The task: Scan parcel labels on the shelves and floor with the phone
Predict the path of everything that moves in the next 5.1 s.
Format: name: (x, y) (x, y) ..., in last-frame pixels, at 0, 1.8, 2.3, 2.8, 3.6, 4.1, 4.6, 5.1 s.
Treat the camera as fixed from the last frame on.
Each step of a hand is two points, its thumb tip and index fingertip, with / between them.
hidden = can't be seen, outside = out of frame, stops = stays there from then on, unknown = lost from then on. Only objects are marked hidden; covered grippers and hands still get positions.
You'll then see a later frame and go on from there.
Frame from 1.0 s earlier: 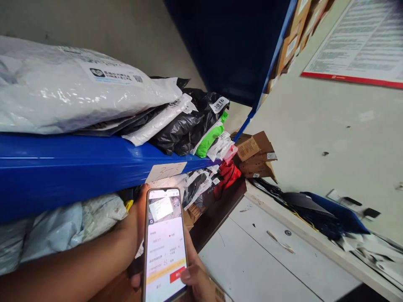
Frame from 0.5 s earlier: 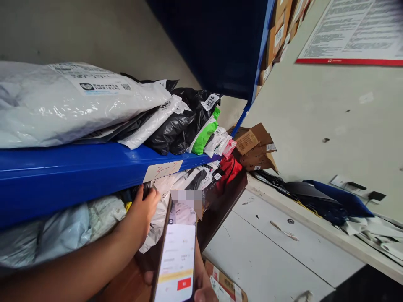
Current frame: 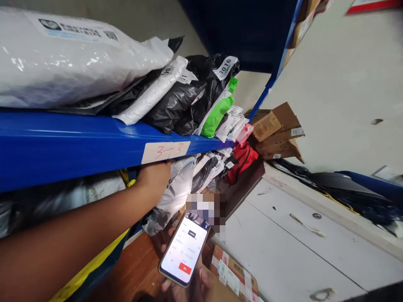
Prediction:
smartphone: (187, 243) (215, 206) (182, 200) (203, 200) (166, 233) (127, 217) (122, 217) (122, 217)
light gray mailer bag: (171, 197) (181, 167) stops
large black mailer bag: hidden (157, 202) (152, 211) (155, 215) (164, 209) stops
left hand: (159, 165)/(163, 161) (155, 198)/(166, 187) (140, 198)/(154, 183) (134, 201)/(132, 193) (112, 200)/(106, 184) (99, 199)/(99, 182) (93, 201)/(96, 184) (91, 204)/(97, 188)
right hand: (206, 270)/(189, 235) (194, 201)/(206, 194) (162, 206)/(173, 195) (190, 196)/(195, 194) (177, 214)/(136, 248) (144, 191)/(105, 233) (140, 191)/(104, 235) (138, 191)/(104, 235)

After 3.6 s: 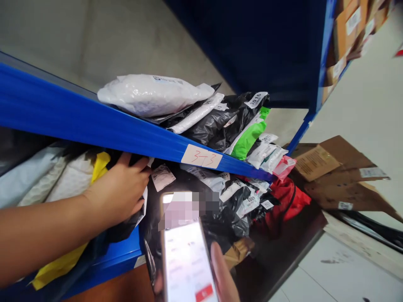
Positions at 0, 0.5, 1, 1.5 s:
smartphone: (187, 250) (159, 207) (155, 206) (155, 206)
left hand: (145, 197)/(145, 181) (139, 190)/(142, 177) (135, 189)/(140, 176) (132, 193)/(140, 181)
right hand: (202, 230)/(154, 256) (179, 185)/(137, 218) (175, 184)/(136, 221) (174, 184)/(135, 221)

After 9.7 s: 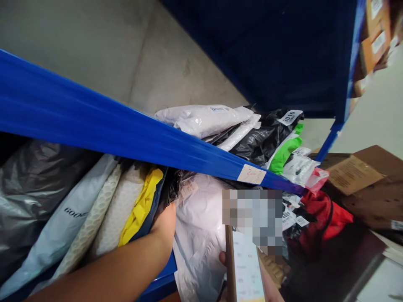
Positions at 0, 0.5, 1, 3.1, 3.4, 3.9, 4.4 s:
smartphone: hidden hidden hidden outside (183, 294) (184, 300) outside
large pale gray mailer bag: hidden (199, 233) (251, 249) stops
small black mailer bag: hidden (172, 188) (193, 184) (209, 207) (212, 209) stops

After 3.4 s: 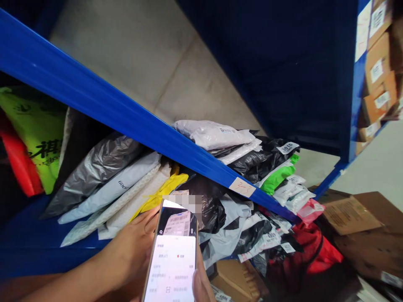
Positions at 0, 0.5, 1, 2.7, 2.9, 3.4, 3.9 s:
smartphone: (173, 256) (174, 256) (173, 260) hidden (171, 257) (169, 248) (169, 246)
small black mailer bag: (205, 204) (207, 205) (207, 205) (207, 217) stops
left hand: (157, 247)/(179, 228) (158, 247)/(178, 226) (161, 245)/(179, 221) (150, 216)/(159, 193) (151, 216)/(158, 194) (152, 216)/(156, 208) (151, 215)/(156, 210)
right hand: (186, 268)/(182, 239) (191, 270)/(182, 236) outside/(177, 237) unknown

